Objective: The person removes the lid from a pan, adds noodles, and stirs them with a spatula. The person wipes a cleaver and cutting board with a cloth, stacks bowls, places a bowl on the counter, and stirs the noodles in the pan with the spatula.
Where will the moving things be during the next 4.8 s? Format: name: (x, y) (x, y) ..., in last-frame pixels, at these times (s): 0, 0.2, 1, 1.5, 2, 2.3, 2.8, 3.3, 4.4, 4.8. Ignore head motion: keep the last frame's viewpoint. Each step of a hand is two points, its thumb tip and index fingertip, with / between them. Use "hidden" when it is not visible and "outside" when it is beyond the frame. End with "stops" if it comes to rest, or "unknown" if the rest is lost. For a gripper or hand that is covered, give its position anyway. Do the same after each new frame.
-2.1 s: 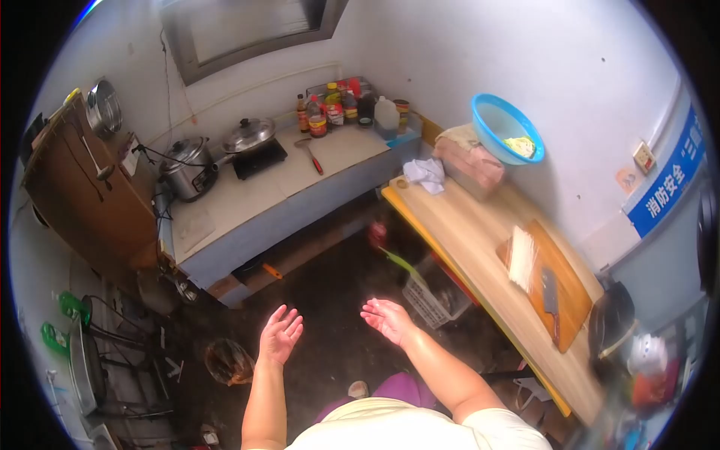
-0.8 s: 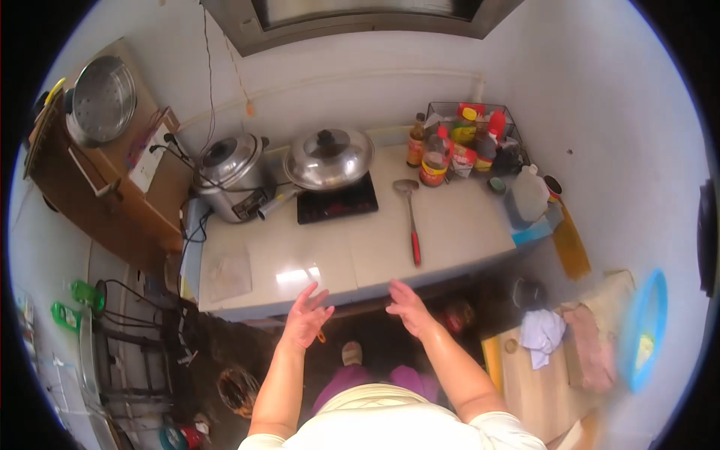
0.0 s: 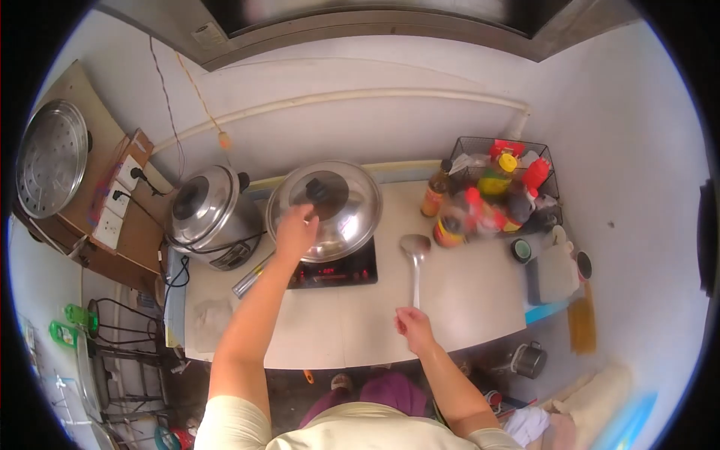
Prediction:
domed steel lid with black knob: (325, 207) (327, 207) (383, 281) (466, 318) (476, 306) stops
grey dishcloth: (210, 324) (210, 324) (210, 324) (210, 324) (210, 324) (210, 324) (210, 324) (211, 323) (218, 351) (218, 341)
left hand: (315, 220)/(310, 206) (325, 192)/(313, 176) (393, 282)/(380, 265) (485, 318)/(482, 303) (492, 306)/(491, 291) (471, 299)/(473, 284) (293, 344)/(299, 327) (229, 337)/(217, 320) (206, 349)/(212, 341) (246, 370)/(243, 346)
right hand: (399, 310)/(398, 312) (412, 311)/(412, 311) (477, 309)/(475, 309) (508, 350)/(510, 350) (503, 338)/(504, 339) (477, 319)/(479, 318) (330, 342)/(337, 325) (250, 359)/(254, 352) (215, 352)/(218, 352) (271, 387)/(283, 371)

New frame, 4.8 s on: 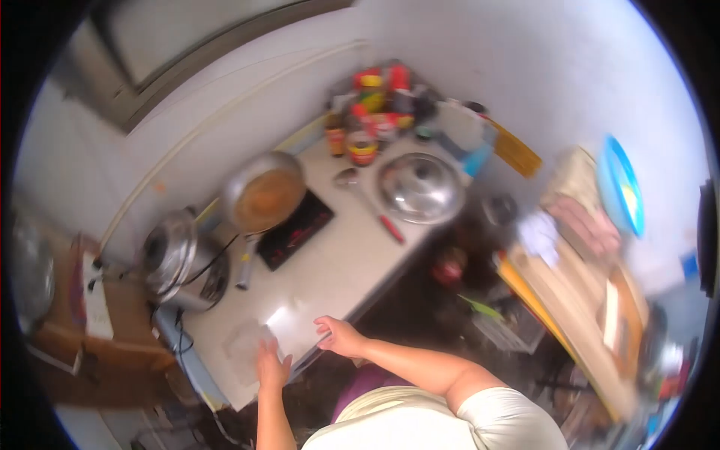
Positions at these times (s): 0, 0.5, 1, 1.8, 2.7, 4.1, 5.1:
bundle of pale noodles: (612, 314) (612, 314) (612, 314) (605, 315) (595, 316) (399, 246) (265, 202)
left hand: (289, 359)/(271, 337) (513, 364)/(542, 348) (585, 346)/(603, 345) (603, 304)/(625, 307) (605, 305)/(607, 304) (405, 247)/(399, 246) (250, 192)/(248, 198)
right hand: (318, 342)/(316, 322) (516, 372)/(528, 348) (596, 354)/(612, 353) (603, 315)/(619, 314) (605, 325)/(614, 318) (425, 250)/(428, 242) (264, 185)/(263, 173)

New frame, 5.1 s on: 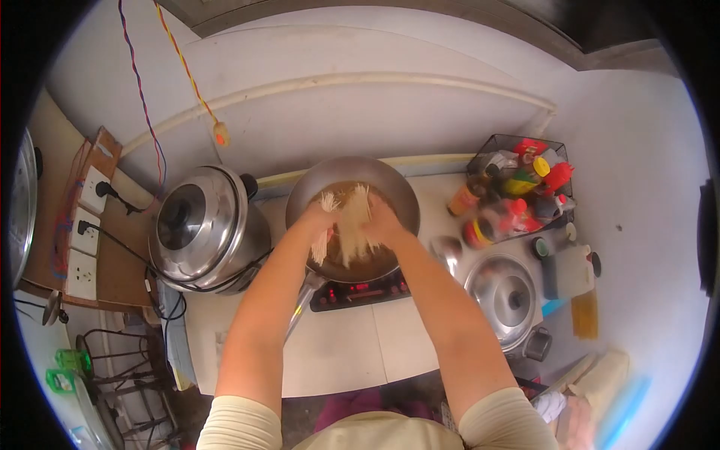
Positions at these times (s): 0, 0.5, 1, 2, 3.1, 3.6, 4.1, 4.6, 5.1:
metal spatula with red handle: (451, 268) (451, 268) (451, 268) (399, 256) (374, 232) (383, 275) (384, 235) (370, 261) (391, 247)
bundle of pale noodles: (349, 223) (347, 221) (362, 231) (345, 245) stops
left hand: (342, 214)/(334, 218) (352, 207)/(346, 202) (356, 198)/(330, 188) (304, 324)/(300, 294) (329, 341)/(308, 299) (331, 337)/(303, 304) stops
right hand: (363, 217)/(370, 198) (404, 238)/(409, 224) (409, 289)/(412, 280) (433, 321)/(434, 297) (387, 276)/(387, 262) (422, 313)/(416, 302) (407, 279)/(406, 266) (401, 293)/(397, 284) (416, 284)/(414, 276)

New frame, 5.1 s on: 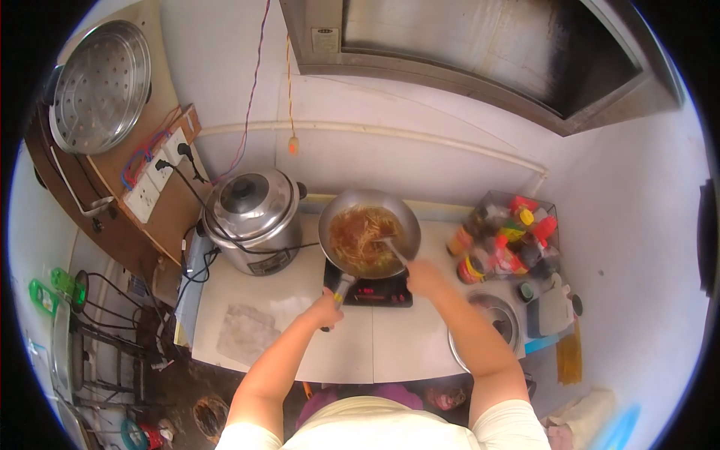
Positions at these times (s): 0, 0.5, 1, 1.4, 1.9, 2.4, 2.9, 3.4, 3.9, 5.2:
steel wok with long handle: (369, 234) (369, 235) (370, 234) (370, 234) (370, 234) (368, 239) (361, 266) stops
metal spatula with red handle: (397, 254) (393, 257) (402, 258) (397, 255) (399, 264) (399, 264) (399, 264) (399, 264) (406, 306) (391, 308)
black induction cooktop: (369, 282) (369, 282) (369, 282) (369, 282) (369, 282) (368, 289) (362, 317) (362, 323) stops
left hand: (340, 314)/(321, 288) (337, 314)/(321, 287) (340, 310)/(327, 292) (329, 291)/(332, 295) (321, 291)/(322, 288) (324, 293)/(330, 293) (315, 320)/(322, 318) (338, 335)/(332, 329) (356, 353)/(346, 338) (341, 361)/(336, 347)
right hand: (413, 278)/(412, 274) (410, 274)/(409, 269) (427, 278)/(421, 269) (416, 284)/(413, 267) (433, 294)/(428, 293) (408, 296)/(407, 293) (405, 325)/(404, 318) (439, 305)/(445, 293) (445, 332)/(438, 313) (425, 331)/(416, 313)

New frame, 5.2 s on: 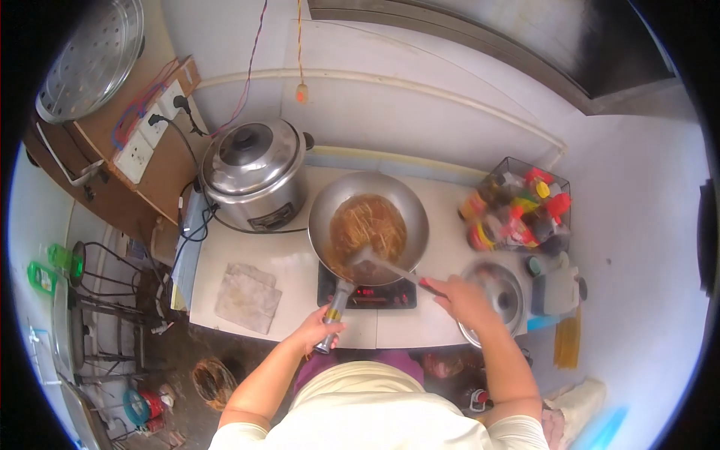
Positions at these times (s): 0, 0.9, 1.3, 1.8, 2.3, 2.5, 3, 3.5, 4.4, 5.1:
metal spatula with red handle: (399, 271) (399, 259) (408, 261) (415, 264) (389, 265) (382, 252) (386, 257) (432, 283) (405, 253) (391, 262)
right hand: (438, 300)/(429, 281) (434, 284)/(429, 264) (440, 287)/(438, 270) (446, 295)/(444, 276) (425, 297)/(422, 279) (410, 285)/(411, 268) (416, 290)/(415, 272) (468, 313)/(464, 295) (434, 283)/(431, 267) (426, 290)/(423, 272)

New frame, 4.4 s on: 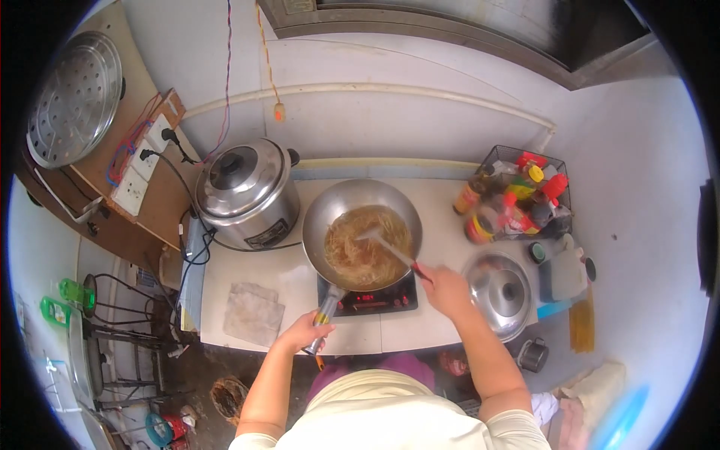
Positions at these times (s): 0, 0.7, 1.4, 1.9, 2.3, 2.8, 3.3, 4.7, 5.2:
metal spatula with red handle: (399, 255) (386, 266) (417, 258) (411, 244) (388, 232) (369, 243) (417, 269) (387, 284) (387, 284)
left hand: (336, 327)/(330, 324) (334, 327)/(328, 322) (337, 327)/(318, 308) (338, 327)/(324, 311) (336, 327)/(326, 318) (338, 328)/(330, 308) (335, 328)/(330, 311) (344, 318)/(348, 291) (406, 381)/(423, 373)
right hand: (426, 282)/(422, 267) (419, 290)/(414, 273) (447, 279)/(444, 264) (435, 264)/(435, 252) (416, 251)/(417, 246) (397, 257)/(397, 248) (452, 283)/(445, 268) (405, 332)/(414, 311) (448, 400)/(475, 379)

